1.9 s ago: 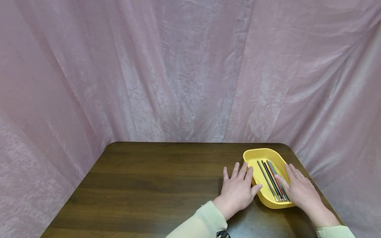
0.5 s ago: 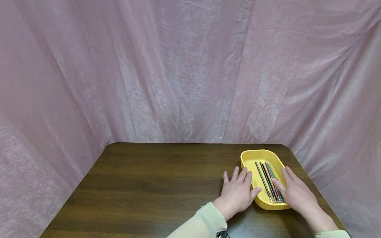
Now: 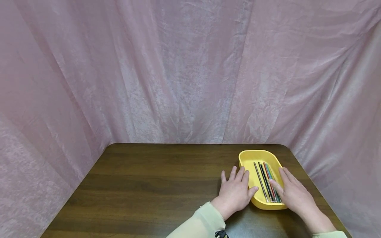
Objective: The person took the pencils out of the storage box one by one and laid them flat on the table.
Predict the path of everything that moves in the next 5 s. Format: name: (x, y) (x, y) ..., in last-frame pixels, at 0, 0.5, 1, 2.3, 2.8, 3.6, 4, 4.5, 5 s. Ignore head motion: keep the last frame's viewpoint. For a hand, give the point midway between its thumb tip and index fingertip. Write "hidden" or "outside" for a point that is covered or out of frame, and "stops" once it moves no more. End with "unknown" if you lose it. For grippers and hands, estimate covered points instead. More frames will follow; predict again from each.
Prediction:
yellow plastic storage box: (264, 180) (259, 179) (253, 178) (233, 175) (227, 174) (217, 173) (214, 174) (210, 173) (205, 173)
dark purple pencil with eraser: (260, 181) (257, 181) (250, 180) (231, 177) (224, 176) (215, 175) (212, 176) (208, 175) (203, 175)
black pencil with eraser: (264, 181) (261, 181) (254, 180) (235, 177) (229, 176) (219, 175) (217, 175) (213, 175) (208, 175)
left hand: (250, 178) (246, 176) (237, 175) (216, 169) (209, 168) (200, 168) (197, 168) (193, 168) (188, 168)
right hand: (273, 173) (268, 173) (261, 172) (241, 171) (235, 171) (226, 172) (223, 172) (219, 173) (215, 174)

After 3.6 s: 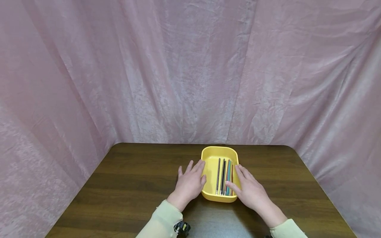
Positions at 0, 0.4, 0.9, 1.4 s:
yellow plastic storage box: (220, 174) (217, 174) (213, 174) (208, 173)
dark purple pencil with eraser: (218, 176) (215, 176) (211, 176) (207, 175)
black pencil with eraser: (223, 176) (220, 176) (216, 176) (211, 175)
left hand: (203, 168) (201, 168) (196, 168) (191, 168)
right hand: (229, 173) (227, 173) (223, 174) (218, 174)

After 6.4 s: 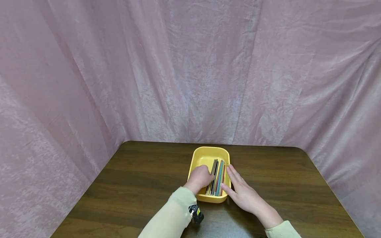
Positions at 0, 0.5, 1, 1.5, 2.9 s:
dark purple pencil with eraser: (212, 177) (213, 177) (214, 177) (214, 177) (204, 160)
left hand: (210, 177) (210, 178) (211, 178) (211, 178) (200, 162)

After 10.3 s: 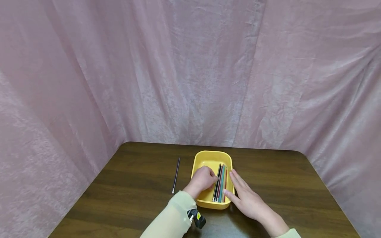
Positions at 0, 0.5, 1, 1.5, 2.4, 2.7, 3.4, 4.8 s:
black pencil with eraser: (217, 182) (217, 182) (218, 183) (219, 183) (220, 181) (219, 181) (218, 174) hidden

